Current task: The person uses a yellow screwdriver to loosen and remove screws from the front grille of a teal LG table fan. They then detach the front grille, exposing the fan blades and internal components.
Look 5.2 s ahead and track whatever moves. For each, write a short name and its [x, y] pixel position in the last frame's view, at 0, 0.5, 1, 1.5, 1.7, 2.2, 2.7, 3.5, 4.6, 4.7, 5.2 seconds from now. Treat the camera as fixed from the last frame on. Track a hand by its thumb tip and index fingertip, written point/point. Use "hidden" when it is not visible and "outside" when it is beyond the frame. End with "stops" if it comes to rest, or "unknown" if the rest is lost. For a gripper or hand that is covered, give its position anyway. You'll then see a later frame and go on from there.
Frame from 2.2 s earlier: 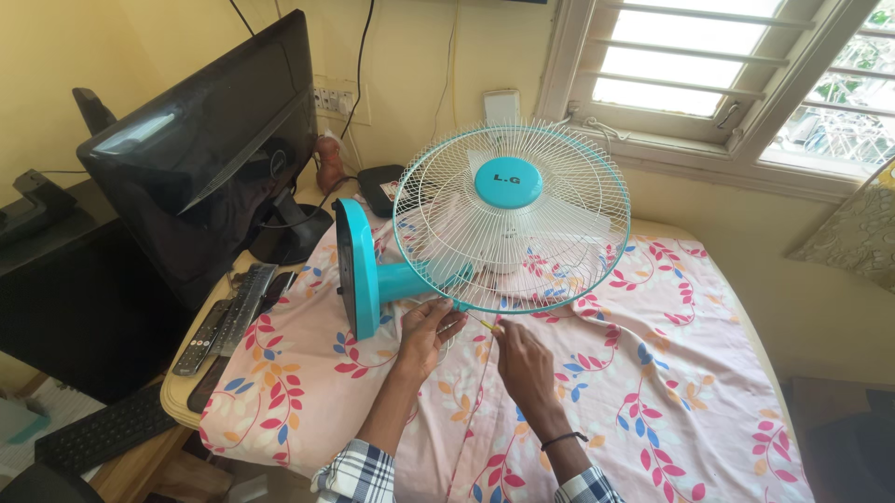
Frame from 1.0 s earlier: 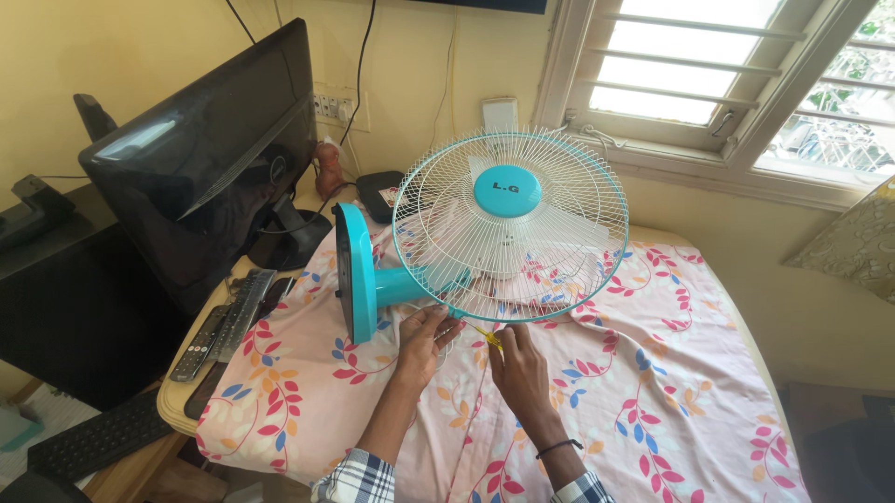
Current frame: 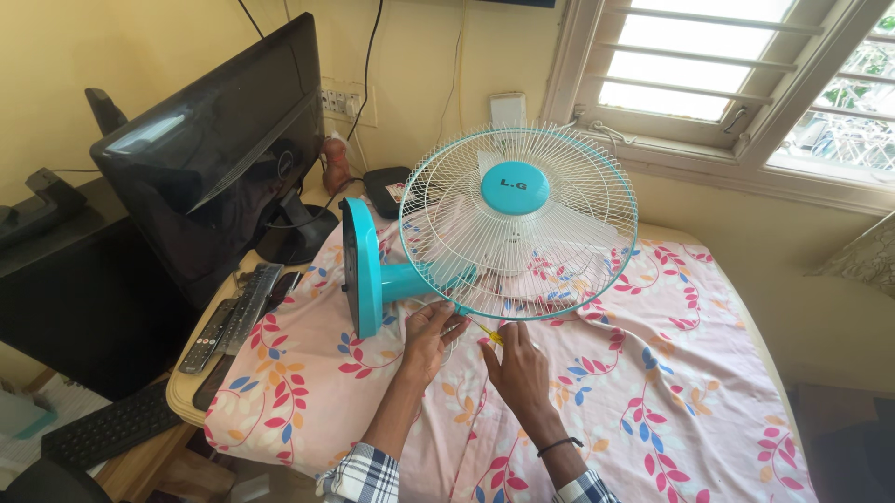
right hand: [484, 345]/[503, 337] [507, 342]/[503, 328] [499, 341]/[506, 328] [497, 341]/[504, 336] [496, 341]/[507, 340] [506, 343]/[512, 332] [505, 343]/[510, 330] stops

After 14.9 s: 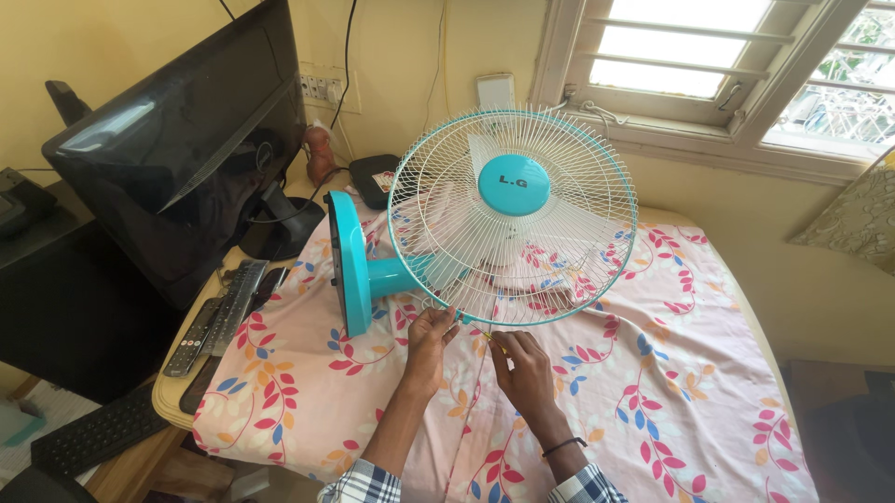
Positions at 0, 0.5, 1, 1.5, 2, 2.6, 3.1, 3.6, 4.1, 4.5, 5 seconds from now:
left hand: [450, 312]/[447, 320] [451, 314]/[449, 321] [451, 314]/[449, 322] [450, 313]/[449, 320] [454, 317]/[450, 318] [450, 315]/[445, 319] [450, 316]/[443, 316] [447, 316]/[445, 314] [446, 314]/[440, 303] stops

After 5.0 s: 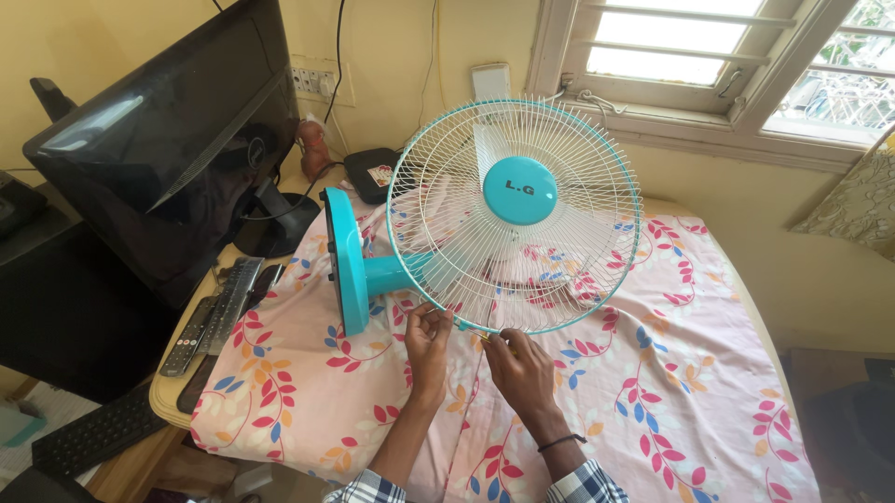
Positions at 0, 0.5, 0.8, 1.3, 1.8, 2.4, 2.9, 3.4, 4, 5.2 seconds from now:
yellow screwdriver: [489, 338] [487, 341] [487, 342] [485, 345] [485, 359] [484, 376] [499, 382] [495, 389] stops
white front fan grille with teal LG badge: [519, 190] [519, 190] [519, 190] [519, 190] [519, 190] [519, 190] [519, 190] [581, 256] [549, 242] [531, 235]
teal grille retaining ring: [513, 217] [514, 220] [514, 221] [526, 224] [536, 233] [532, 233] [539, 236] [534, 238] [529, 245] [520, 233]
left hand: [448, 313]/[438, 303] [446, 315]/[439, 311] [446, 316]/[439, 312] [449, 312]/[438, 298] [456, 317]/[446, 307] [450, 314]/[445, 308] [461, 315]/[461, 316] [452, 318]/[454, 320] [431, 323]/[431, 314] [407, 282]/[393, 266]
right hand: [485, 344]/[492, 339] [483, 346]/[490, 344] [483, 348]/[491, 346] [480, 351]/[487, 349] [477, 357]/[483, 351] [483, 350]/[489, 349] [501, 347]/[504, 346] [643, 317]/[666, 333] [639, 311]/[639, 312] [632, 293]/[630, 295]

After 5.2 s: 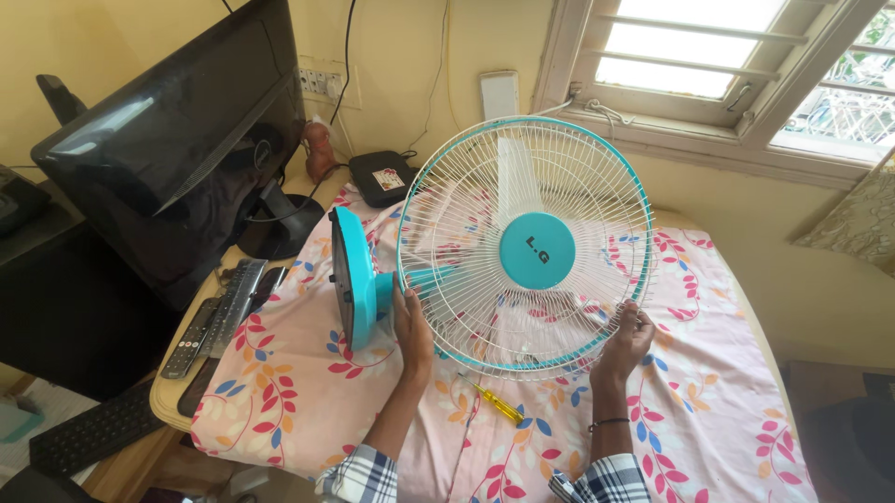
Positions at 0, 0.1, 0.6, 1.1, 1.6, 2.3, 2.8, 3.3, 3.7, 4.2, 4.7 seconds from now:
white front fan grille with teal LG badge: [537, 250] [538, 248] [540, 245] [531, 258] [558, 259] [534, 254] stops
teal grille retaining ring: [524, 245] [526, 243] [527, 241] [524, 247] [520, 250] [499, 288] [499, 285] [502, 289] [504, 292] [519, 284] [521, 285]
left hand: [409, 292]/[396, 274] [411, 291]/[399, 273] [409, 295]/[398, 272] [433, 348]/[444, 345] [443, 345]/[448, 341] [460, 357]/[463, 349] [455, 353]/[462, 349] [459, 367]/[431, 350] [462, 364]/[455, 359] [454, 357]/[448, 351] [454, 357]/[449, 350]
right hand: [636, 308]/[634, 309] [637, 304]/[634, 305] [639, 299]/[637, 302] [636, 304]/[635, 313] [632, 330]/[631, 325] [606, 332]/[638, 314] [559, 384]/[564, 383] [494, 410]/[491, 395] [509, 411]/[505, 396] [514, 405]/[508, 382] [511, 398]/[502, 377]

